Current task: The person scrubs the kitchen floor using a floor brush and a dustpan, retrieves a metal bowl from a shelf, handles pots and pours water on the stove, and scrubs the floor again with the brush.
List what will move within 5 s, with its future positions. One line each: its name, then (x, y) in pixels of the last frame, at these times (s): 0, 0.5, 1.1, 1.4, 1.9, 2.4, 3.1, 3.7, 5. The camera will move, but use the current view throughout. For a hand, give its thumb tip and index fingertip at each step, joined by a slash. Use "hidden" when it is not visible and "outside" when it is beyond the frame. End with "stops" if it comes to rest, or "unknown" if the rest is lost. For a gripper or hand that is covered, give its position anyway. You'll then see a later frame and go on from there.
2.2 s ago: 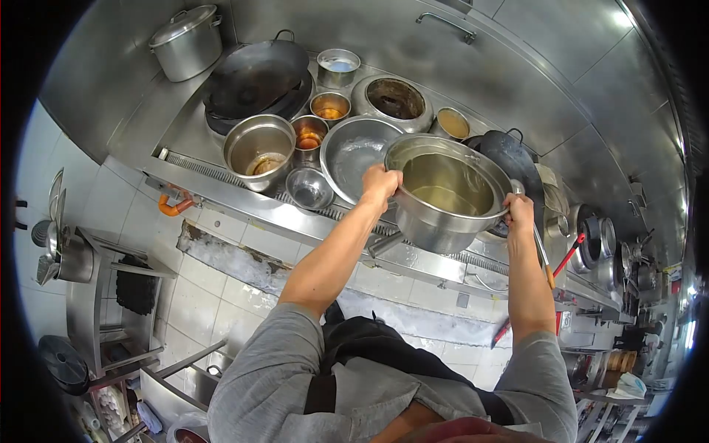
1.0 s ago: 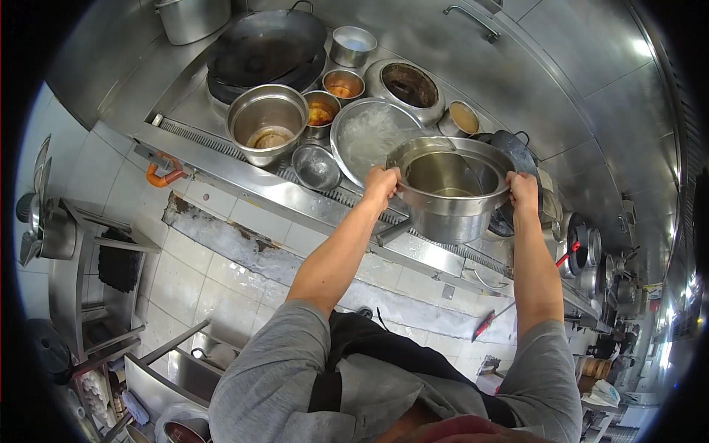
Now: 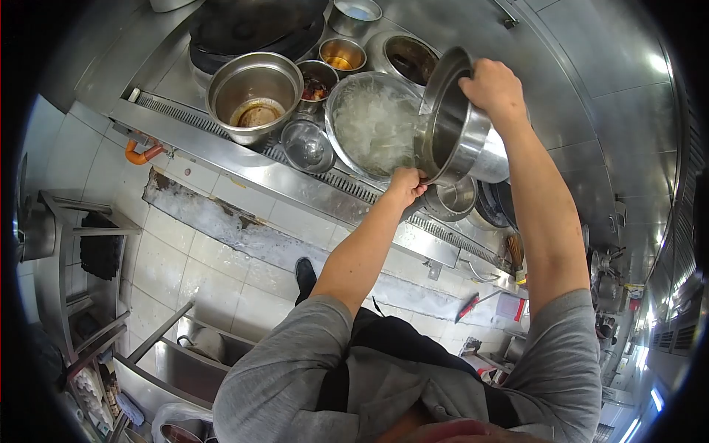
deep steel pot with wide rim: (468, 122) (472, 99) (435, 47) (420, 57) stops
left hand: (421, 174)/(425, 175) (428, 145)/(430, 146) (416, 32)/(403, 23) (416, 22)/(406, 15) (478, 6)/outside (447, 81)/(446, 66) (344, 253)/(344, 253) (347, 227)/(352, 227) (291, 195)/(292, 196)
right hand: (472, 81)/(480, 80) (500, 72)/(504, 72) (493, 93)/(492, 86) (513, 206)/(515, 197) (505, 225)/(506, 219) (492, 233)/(494, 222) (422, 342)/(416, 338) (436, 336)/(431, 336) (441, 196)/(446, 185)

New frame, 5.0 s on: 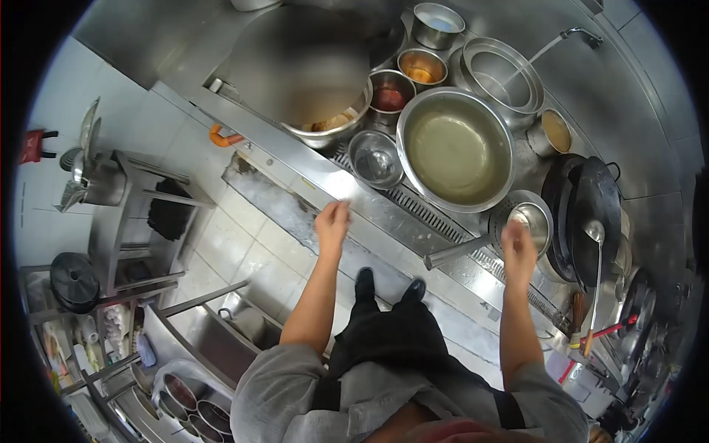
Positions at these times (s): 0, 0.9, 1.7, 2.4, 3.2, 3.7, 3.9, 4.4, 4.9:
large steel basin: (455, 150) (463, 154) (258, 257) (236, 275) (198, 194) (214, 249) (218, 262) (204, 189) (217, 205)
left hand: (348, 206)/(350, 207) (405, 138)/(395, 131) (193, 272)/(188, 259) (222, 305)/(219, 303) (184, 206)/(180, 212) (203, 262)/(203, 264) (213, 278)/(211, 280) (196, 190)/(196, 195) (208, 215)/(208, 219)
right hand: (505, 236)/(513, 225) (523, 171)/(522, 166) (328, 257)/(333, 256) (251, 246)/(255, 242) (228, 198)/(230, 190) (262, 162)/(253, 150) (264, 161)/(254, 148) (272, 160)/(261, 147) (270, 164)/(260, 148)

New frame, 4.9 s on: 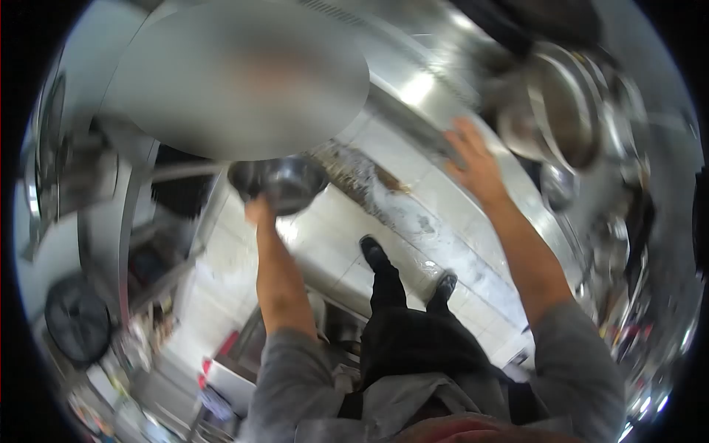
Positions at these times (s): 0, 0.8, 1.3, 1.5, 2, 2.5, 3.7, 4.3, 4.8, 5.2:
large steel basin: (279, 181) (596, 365) (661, 147) (660, 153) (646, 117) stops
red long-handled floor brush: hidden (620, 333) (620, 333) (620, 333) (620, 331) (611, 392) (467, 255) (531, 340) (545, 399) (526, 399)
left hand: (264, 195)/(262, 200) outside/(328, 418) (661, 161)/(651, 153) (662, 160)/(656, 156) (642, 124)/(637, 119) (644, 278)/(640, 264) (409, 223)/(403, 208) (506, 312)/(504, 303) (540, 383)/(538, 378) (529, 379)/(529, 375)
right hand: (454, 159)/(448, 134) (529, 371)/(521, 367) (534, 370)/(528, 370) (579, 355)/(582, 354) (643, 323)/(639, 325) (630, 408)/(627, 408) (597, 401)/(593, 394) outside unknown

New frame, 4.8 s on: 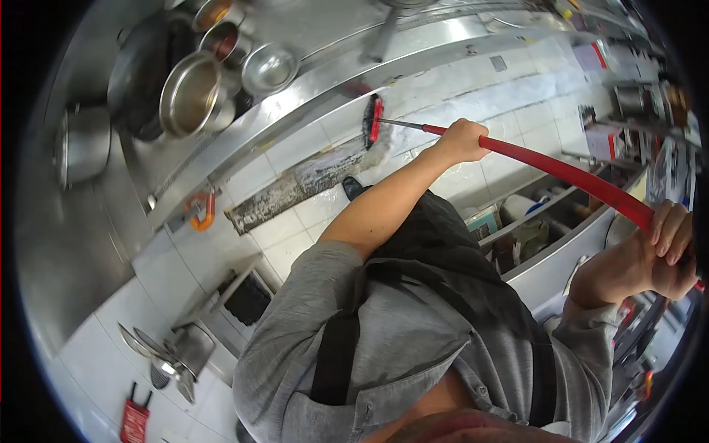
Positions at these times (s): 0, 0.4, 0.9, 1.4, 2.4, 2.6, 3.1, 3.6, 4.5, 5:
red long-handled floor brush: (515, 153) (526, 170) (576, 166) (612, 171) (640, 168) (660, 181) (647, 161) (675, 145) (653, 109) (661, 117)
left hand: (487, 147)/(478, 146) (494, 151)/(489, 149) (558, 141)/(552, 135) (606, 152)/(600, 144) (631, 152)/(630, 147) (659, 168)/(655, 162) (629, 142)/(627, 137) (673, 134)/(670, 129) (653, 103)/(649, 100) (657, 107)/(654, 104)

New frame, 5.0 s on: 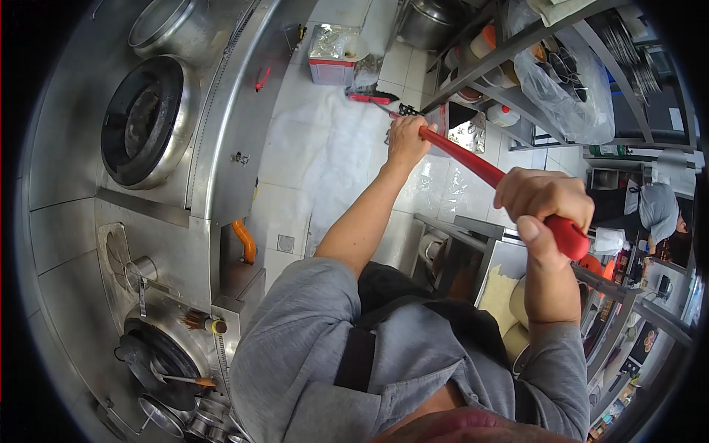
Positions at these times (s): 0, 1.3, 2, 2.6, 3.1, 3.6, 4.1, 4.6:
red long-handled floor brush: (456, 153) (473, 208) (485, 224) (511, 220) (611, 252) (626, 210) (652, 205) (660, 229)
left hand: (435, 128)/(423, 130) (443, 161)/(430, 166) (433, 172)/(416, 170) (462, 182)/(447, 183) (562, 237)/(552, 228) (405, 134)/(397, 127) (454, 115)/(449, 114) (509, 153)/(504, 150)
right hand: (518, 224)/(536, 227) (564, 376)/(580, 353) (576, 338)/(576, 332) (632, 329)/(624, 325) unknown

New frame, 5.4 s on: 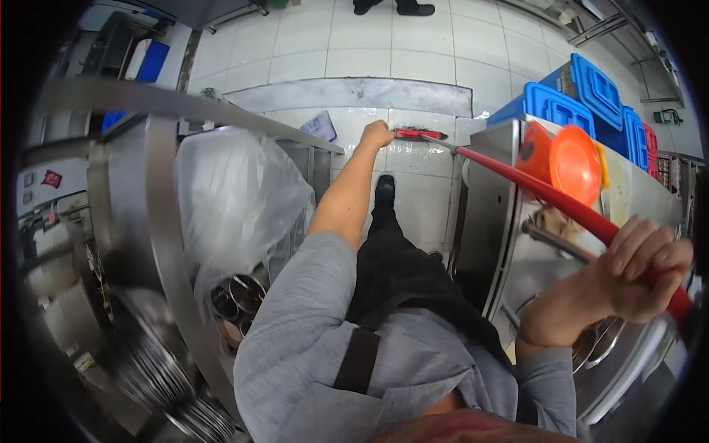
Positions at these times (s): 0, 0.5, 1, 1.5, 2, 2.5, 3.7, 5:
red long-handled floor brush: (518, 177) (490, 99) (617, 122) (546, 440) outside outside outside outside
blue dustpan: (319, 127) (319, 127) (330, 126) (374, 131) (419, 215) (420, 283) (473, 342) (494, 323)
left hand: (389, 136)/(383, 131) (289, 121)/(277, 122) (324, 108)/(320, 107) (377, 132)/(374, 123) (430, 238)/(434, 228) (434, 312)/(435, 304) (476, 376)/(479, 369) (513, 357)/(517, 353)
right hand: (674, 289)/(660, 268) (661, 118)/(652, 146) (658, 161)/(643, 187) (560, 437)/(545, 437) outside outside outside outside

